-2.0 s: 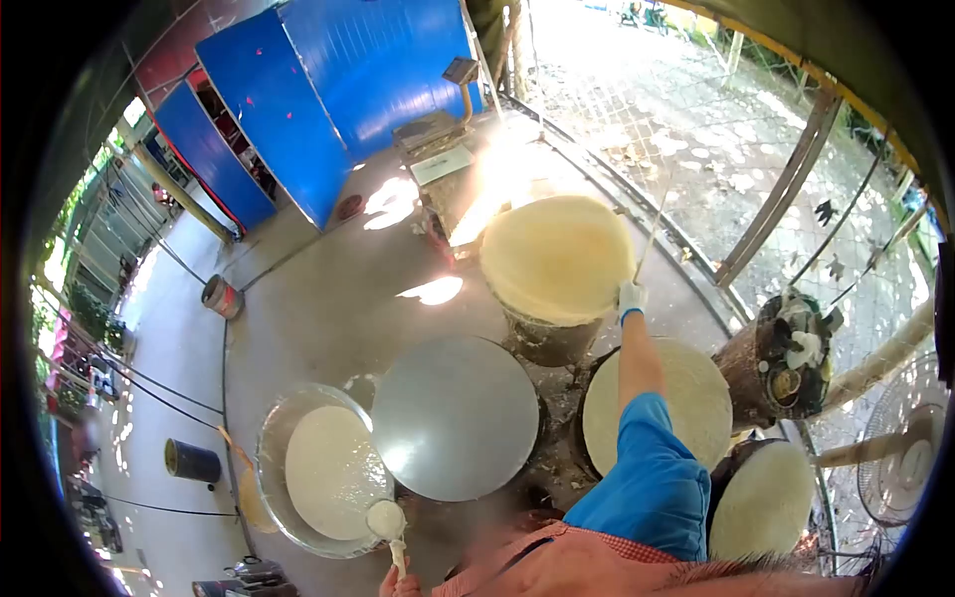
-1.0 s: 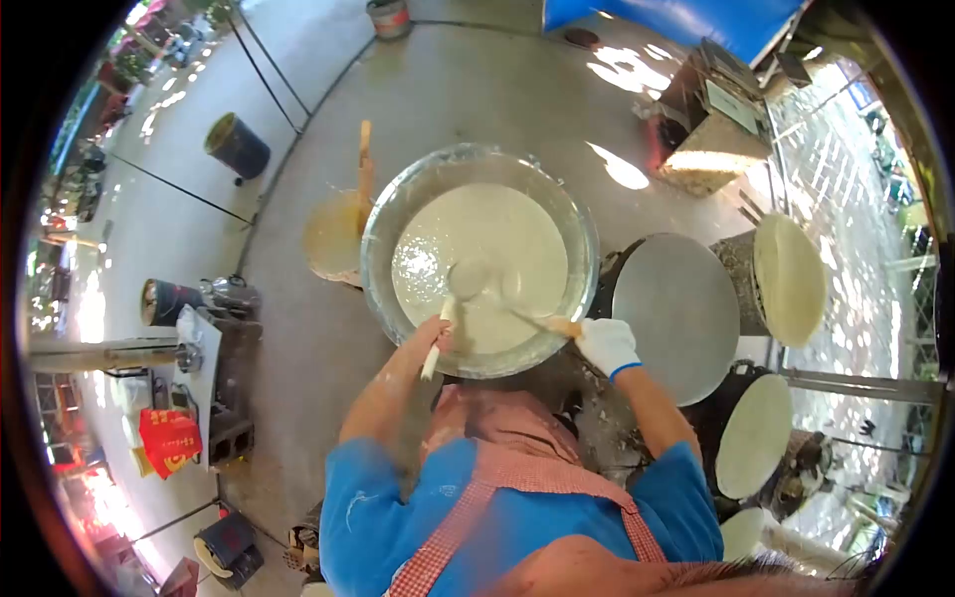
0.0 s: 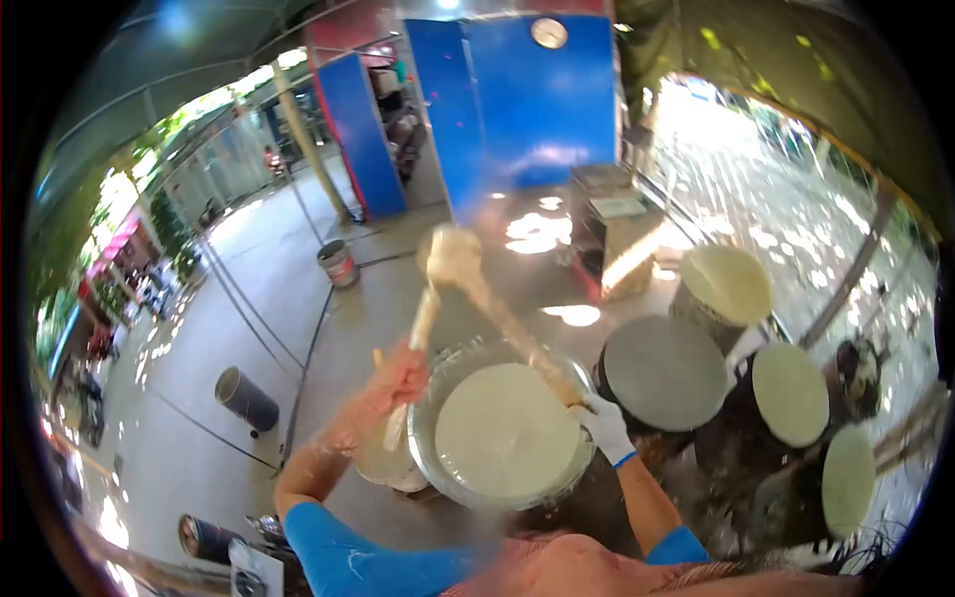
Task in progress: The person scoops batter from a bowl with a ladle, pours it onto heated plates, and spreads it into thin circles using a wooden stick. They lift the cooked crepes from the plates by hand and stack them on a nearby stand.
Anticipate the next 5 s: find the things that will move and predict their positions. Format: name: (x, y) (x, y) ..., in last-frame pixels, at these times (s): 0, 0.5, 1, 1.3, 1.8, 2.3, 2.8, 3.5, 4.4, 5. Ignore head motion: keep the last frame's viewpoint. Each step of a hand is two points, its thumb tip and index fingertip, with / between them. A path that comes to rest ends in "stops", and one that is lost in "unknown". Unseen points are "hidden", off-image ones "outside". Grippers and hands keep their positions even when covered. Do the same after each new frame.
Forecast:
ladle with pale wooden handle: (430, 303) (625, 423) outside hidden hidden outside outside outside (751, 596) (744, 580)
flat wooden spreading stick: (518, 336) (659, 489) hidden hidden hidden hidden hidden hidden hidden hidden
left hand: (421, 341)/(423, 331) (605, 432)/(605, 440) outside unknown
right hand: (576, 412)/(576, 409) (658, 552)/(656, 552) outside unknown

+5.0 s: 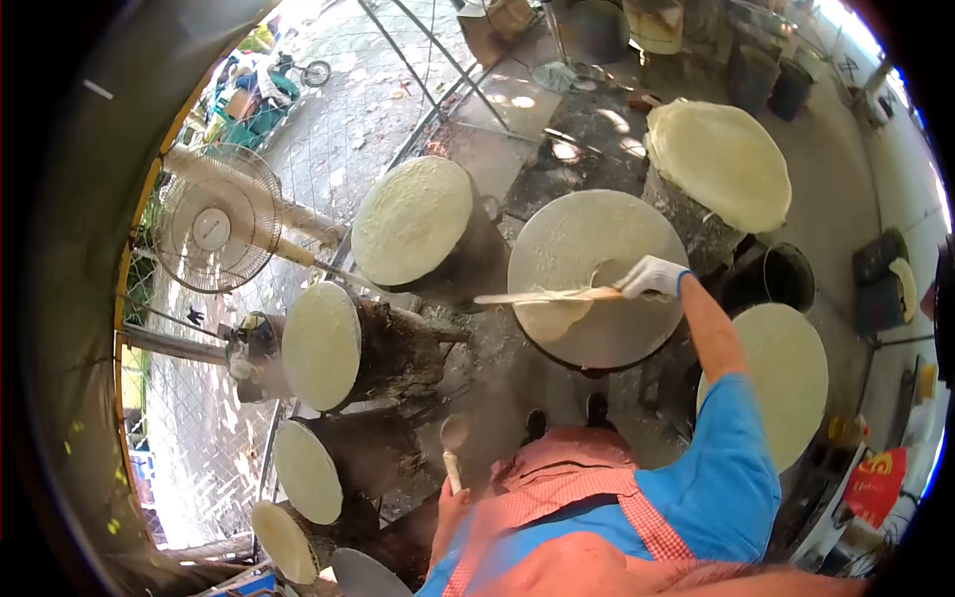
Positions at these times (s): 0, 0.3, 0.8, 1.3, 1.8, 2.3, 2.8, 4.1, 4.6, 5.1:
ladle with pale wooden handle: (452, 463) (439, 454) (399, 466) (390, 477) (430, 454) (461, 437) (443, 441) (547, 346) (447, 415) (428, 580)
flat wooden spreading stick: (552, 297) (664, 378) (594, 394) (610, 363) (564, 379) (667, 323) (633, 324) (600, 361) (501, 352) (375, 491)
left hand: (468, 488)/(454, 467) (447, 483)/(440, 463) (393, 501)/(403, 475) (391, 513)/(401, 489) (423, 490)/(434, 469) (453, 469)/(461, 461) (436, 468)/(438, 470) (555, 356)/(548, 358) (444, 429)/(458, 425) (441, 583)/(443, 577)
right hand: (646, 296)/(637, 291) (719, 443)/(715, 439) (589, 454)/(600, 445) (596, 418)/(605, 411) (598, 423)/(602, 416) (659, 386)/(663, 377) (650, 369)/(649, 361) (615, 422)/(626, 411) (550, 434)/(558, 416) (422, 471)/(421, 461)

